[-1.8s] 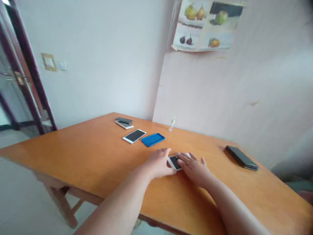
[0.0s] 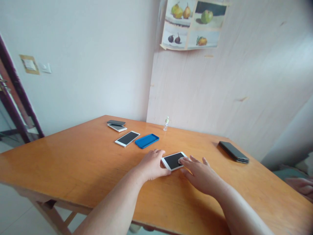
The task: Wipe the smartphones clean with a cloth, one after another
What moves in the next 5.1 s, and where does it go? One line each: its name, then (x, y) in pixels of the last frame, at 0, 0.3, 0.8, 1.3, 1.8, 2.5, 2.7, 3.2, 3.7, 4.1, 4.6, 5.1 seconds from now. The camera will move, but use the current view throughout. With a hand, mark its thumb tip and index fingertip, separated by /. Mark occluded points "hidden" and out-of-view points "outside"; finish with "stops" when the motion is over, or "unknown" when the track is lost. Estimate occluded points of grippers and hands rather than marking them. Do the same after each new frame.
small white wiping cloth: (180, 161) (180, 161) (175, 167) (171, 167) (168, 165) hidden hidden hidden hidden hidden hidden hidden
left hand: (171, 174)/(167, 156) (170, 174)/(166, 158) (172, 173)/(167, 160) (171, 174)/(167, 159) (171, 173)/(167, 159) (171, 168)/(167, 157) (171, 168)/(167, 157) (170, 168)/(166, 155) (169, 168)/(166, 155) (168, 168)/(166, 157) stops
right hand: (184, 170)/(179, 162) (184, 170)/(179, 163) (179, 176)/(174, 172) (174, 182)/(168, 173) (172, 177)/(166, 169) (177, 164)/(175, 158) (178, 161)/(178, 158) (179, 159)/(176, 155) (179, 158)/(176, 157) (178, 155)/(174, 156) stops

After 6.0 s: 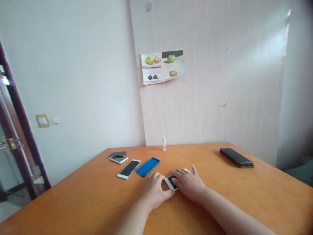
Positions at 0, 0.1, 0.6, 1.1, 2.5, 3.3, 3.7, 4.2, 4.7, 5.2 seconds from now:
small white wiping cloth: hidden hidden hidden hidden (171, 187) (186, 179) (184, 181) (181, 181) (178, 182) (175, 183)
right hand: (174, 178)/(172, 176) (178, 175)/(176, 173) (177, 176)/(177, 172) (179, 179)/(178, 173) (176, 198)/(171, 190) (188, 191)/(186, 181) (186, 191)/(184, 182) (183, 190)/(180, 182) (182, 186)/(179, 188) (180, 190)/(175, 191)

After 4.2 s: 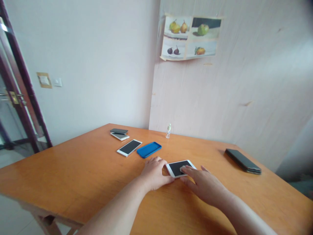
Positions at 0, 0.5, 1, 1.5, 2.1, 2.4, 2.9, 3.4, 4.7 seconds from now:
small white wiping cloth: (182, 170) (179, 171) (176, 171) (190, 166) (192, 168) (191, 166) (188, 166) (184, 165) hidden
right hand: (183, 179)/(180, 171) (183, 175)/(178, 176) (180, 178)/(174, 178) (192, 165)/(192, 167) (194, 168)/(193, 168) (192, 165)/(193, 167) (190, 164)/(190, 167) (188, 166)/(186, 167) (174, 165)/(175, 169)

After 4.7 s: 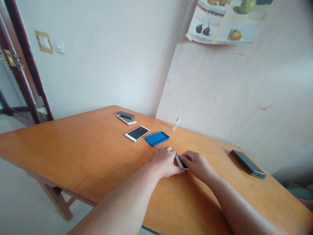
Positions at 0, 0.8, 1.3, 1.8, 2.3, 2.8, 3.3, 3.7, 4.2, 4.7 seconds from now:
right hand: (183, 157)/(182, 161) (192, 154)/(189, 156) (190, 153)/(188, 158) (187, 156)/(185, 159) (186, 158)/(184, 161) (188, 158)/(186, 159) (188, 161)/(187, 161) (188, 163)/(187, 162) (187, 164)/(185, 164) (189, 163)/(187, 164)

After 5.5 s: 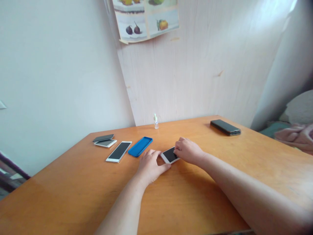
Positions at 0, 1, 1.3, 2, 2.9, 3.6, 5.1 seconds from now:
white smartphone: (172, 154) (171, 155) (171, 154) (172, 154) (176, 150) (171, 154) (171, 154)
right hand: (176, 150)/(178, 152) (173, 154)/(171, 154) (175, 152)/(173, 153) (167, 158)/(165, 159) (164, 163)/(158, 162) (168, 157)/(164, 150) (168, 159)/(167, 153)

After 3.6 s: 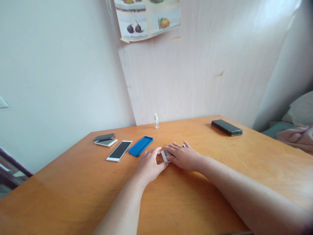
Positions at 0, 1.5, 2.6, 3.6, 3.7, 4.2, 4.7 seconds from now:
small white wiping cloth: hidden (169, 153) (172, 152) (173, 156) (178, 151) (180, 152) (178, 155)
right hand: (168, 157)/(164, 149) (168, 159)/(167, 152) (171, 157)/(170, 154) (175, 157)/(178, 156) (177, 155)/(180, 154) (180, 156)/(183, 159) (180, 158)/(183, 160)

